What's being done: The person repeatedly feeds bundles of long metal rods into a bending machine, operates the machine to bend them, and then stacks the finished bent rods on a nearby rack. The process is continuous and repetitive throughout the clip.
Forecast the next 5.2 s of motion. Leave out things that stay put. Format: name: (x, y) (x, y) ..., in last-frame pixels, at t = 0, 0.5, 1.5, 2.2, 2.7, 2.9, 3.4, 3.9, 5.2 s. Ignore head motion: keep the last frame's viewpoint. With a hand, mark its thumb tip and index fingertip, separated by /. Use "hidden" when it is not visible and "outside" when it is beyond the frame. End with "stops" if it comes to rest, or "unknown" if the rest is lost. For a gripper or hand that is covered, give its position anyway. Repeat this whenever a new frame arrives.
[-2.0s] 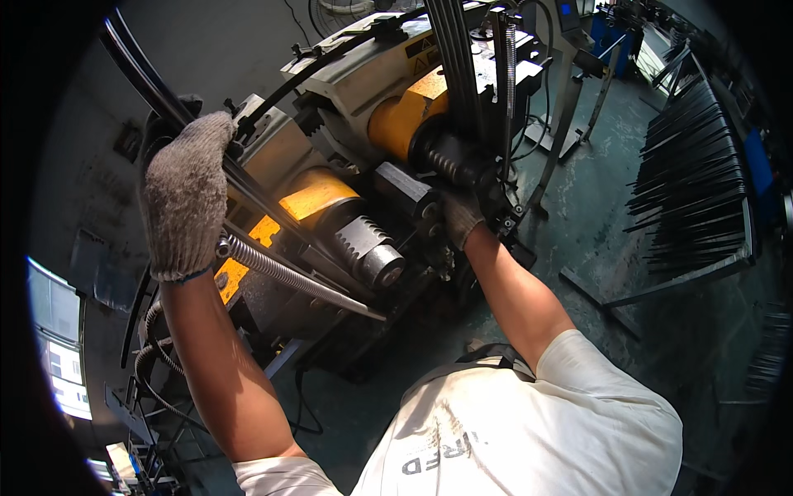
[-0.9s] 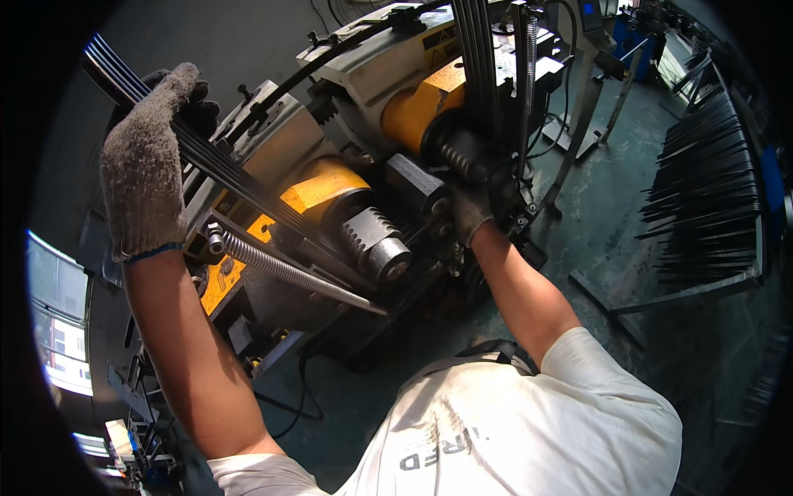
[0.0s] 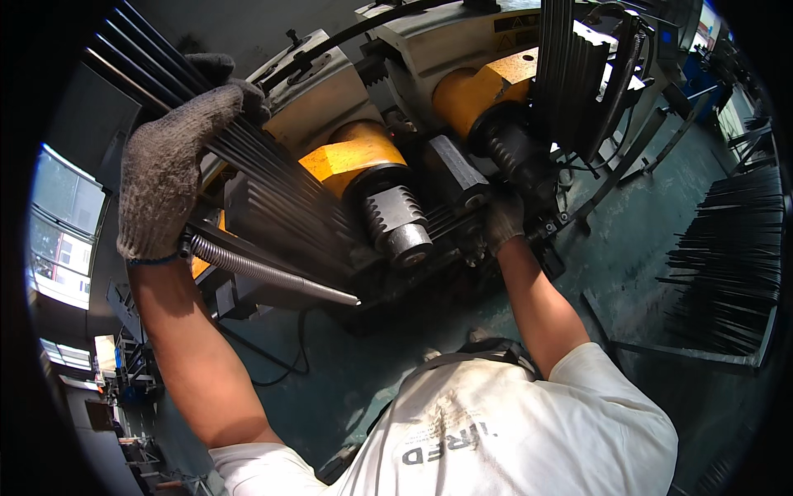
bundle of black metal rods: (304, 198) (308, 197) outside hidden hidden hidden hidden hidden hidden
left hand: (221, 117)/(233, 99) (220, 126)/(231, 106) outside unknown
right hand: (480, 189)/(477, 181) (488, 177)/(479, 179) (368, 409)/(370, 404) unknown

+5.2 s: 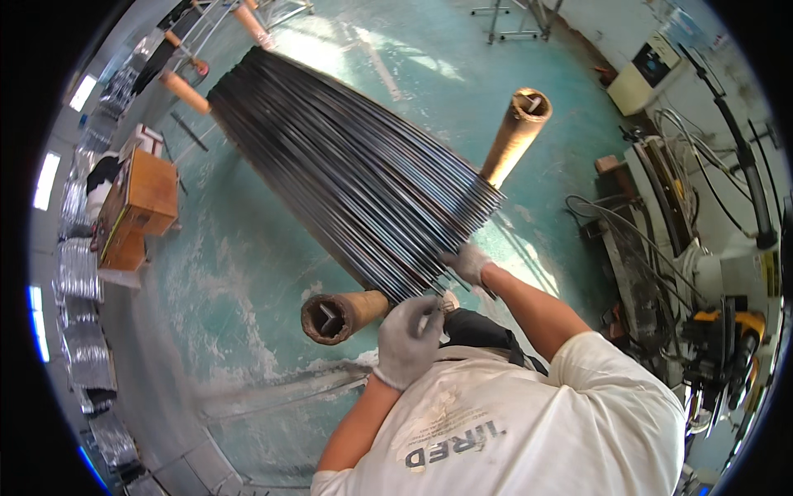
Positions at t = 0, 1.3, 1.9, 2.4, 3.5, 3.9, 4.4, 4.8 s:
bundle of black metal rods: (378, 192) (686, 364) (720, 339) (727, 328) (732, 331) (753, 336) (757, 308) (766, 273)
left hand: (429, 310)/(429, 302) (702, 291)/(702, 285) (702, 178)/(703, 186) (709, 212)/(712, 220) (721, 227)/(718, 232) (723, 245)/(719, 251) (715, 203)/(714, 208) (667, 115)/(669, 121)
right hand: (442, 257)/(459, 260) (671, 398)/(670, 391) (714, 396)/(712, 391) (727, 383)/(727, 378) (712, 391)/(711, 385) (695, 394)/(689, 392) (666, 384)/(663, 383) (644, 379)/(644, 379)

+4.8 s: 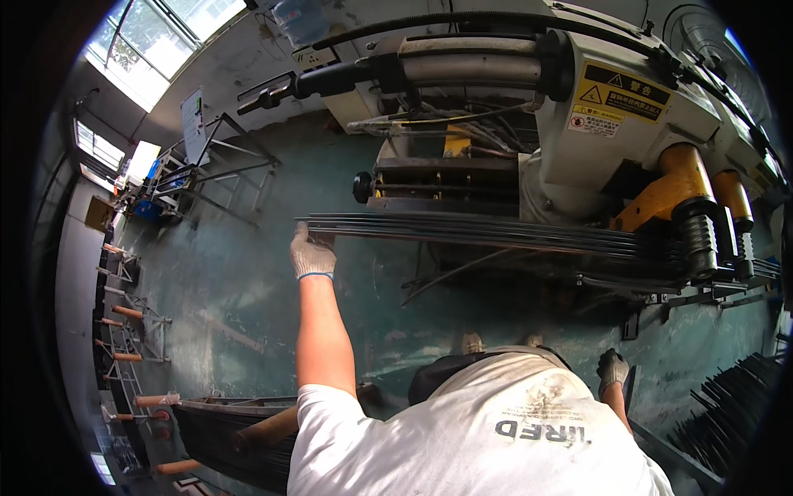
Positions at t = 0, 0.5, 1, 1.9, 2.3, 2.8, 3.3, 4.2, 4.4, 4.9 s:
bundle of black metal rods: (582, 241) (559, 242) (582, 240) (653, 246) (653, 246) (653, 246) (654, 243) (716, 218) (718, 185) (724, 180)
left hand: (300, 222)/(309, 217) (304, 219)/(316, 212) (314, 212)/(319, 205) (459, 291)/(450, 273) (489, 275)/(493, 259) (500, 245)/(523, 238) (461, 206)/(461, 195) (730, 80)/(714, 76) (751, 113)/(748, 109) (762, 124)/(753, 109)
right hand: (611, 350)/(611, 351) (607, 349)/(606, 352) (609, 362)/(607, 366) (624, 324)/(623, 327) (628, 320)/(627, 323) (687, 294)/(689, 288) (712, 257)/(699, 248) (710, 239)/(706, 233) stops

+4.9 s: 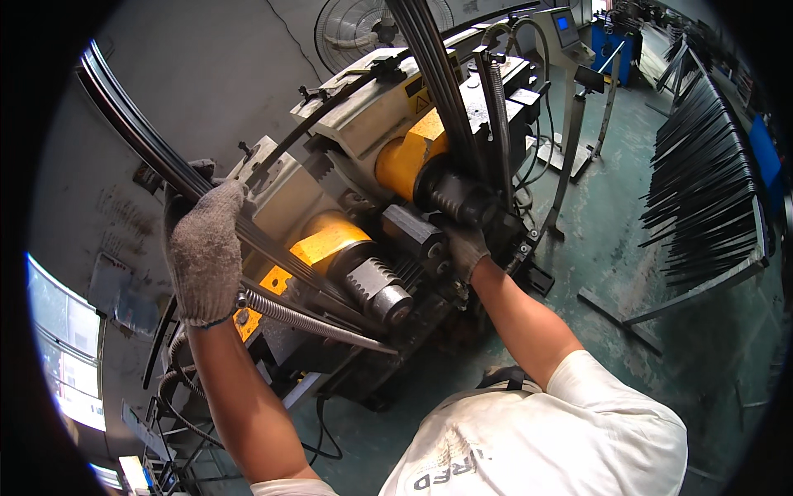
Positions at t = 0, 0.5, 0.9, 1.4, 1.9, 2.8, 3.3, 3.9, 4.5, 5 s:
bundle of black metal rods: (291, 264) (289, 260) (283, 261) (278, 272) (277, 276) (289, 281) outside hidden hidden hidden
left hand: (228, 188)/(227, 182) (188, 144)/(191, 143) (189, 151)/(186, 146) (168, 168)/(177, 168) (184, 192)/(198, 193) (198, 212)/(202, 203) outside unknown
right hand: (435, 217)/(434, 211) (437, 218)/(433, 215) (433, 220)/(433, 211) (437, 226)/(434, 220) (436, 232)/(434, 223) (446, 234)/(439, 228) (449, 301)/(440, 303) outside unknown

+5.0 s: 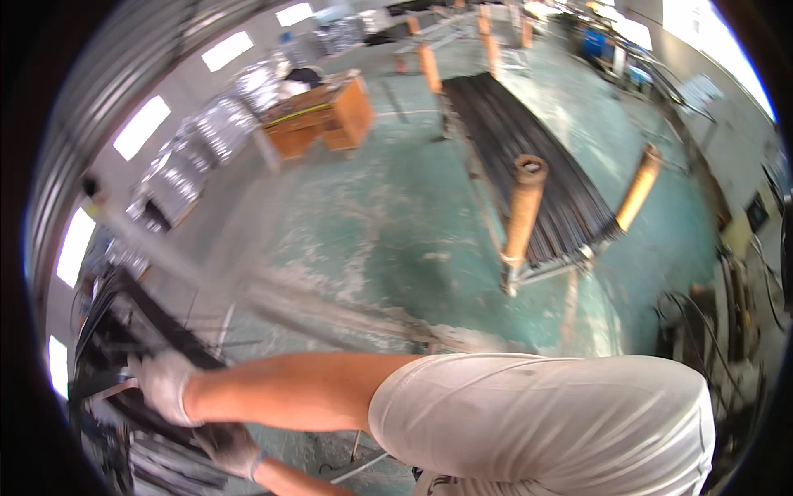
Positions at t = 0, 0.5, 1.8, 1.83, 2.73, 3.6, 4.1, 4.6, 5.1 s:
bundle of black metal rods: hidden hidden (535, 183) (534, 182) (550, 198) (609, 364) (700, 379) (725, 415) (728, 412)
left hand: (212, 424)/(197, 413) (423, 285)/(422, 285) (507, 161)/(503, 166) (507, 161)/(504, 166) (561, 216)/(562, 219) (659, 210)/(659, 212) (759, 264)/(761, 268) (757, 267)/(757, 275) (765, 317)/(764, 324)
right hand: (167, 410)/(153, 382) (534, 259)/(542, 247) (574, 236)/(577, 239) (574, 235)/(577, 239) (591, 245)/(596, 259) (650, 486)/(649, 489) (712, 453)/(712, 453) unknown

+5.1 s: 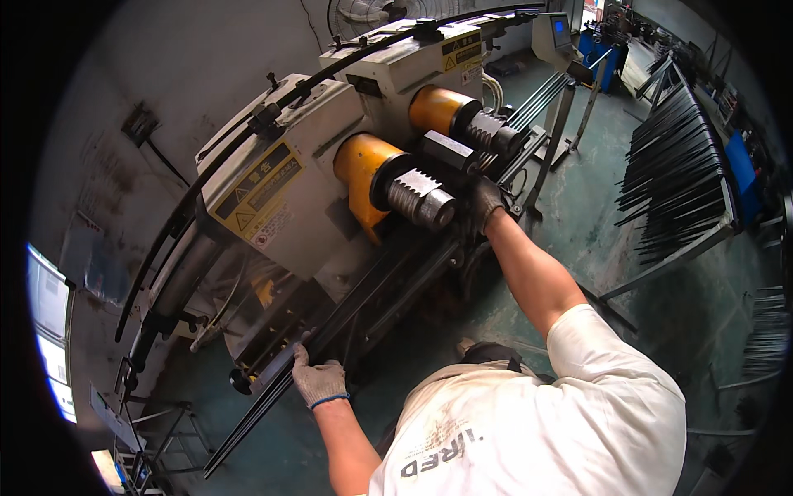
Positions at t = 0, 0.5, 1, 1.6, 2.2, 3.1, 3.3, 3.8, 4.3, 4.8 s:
bundle of black metal rods: (396, 258) (397, 257) (397, 248) (409, 253) (310, 324) (333, 289) (394, 256) (394, 256) (394, 256) (392, 245)
left hand: (292, 342)/(300, 334) (268, 356)/(277, 348) (273, 354)/(281, 345) (294, 343)/(302, 330) (212, 434)/(214, 423) (217, 445)/(223, 430) (284, 429)/(291, 411) (360, 387)/(356, 379) (314, 372)/(322, 359) (251, 384)/(257, 368)
right hand: (469, 165)/(462, 179) (462, 185)/(465, 190) (505, 203)/(499, 206) (498, 229)/(494, 231) (505, 311)/(506, 317) (475, 323)/(482, 325) (487, 303)/(494, 305) (493, 285)/(496, 285) (505, 261)/(505, 260) (484, 170)/(475, 174)

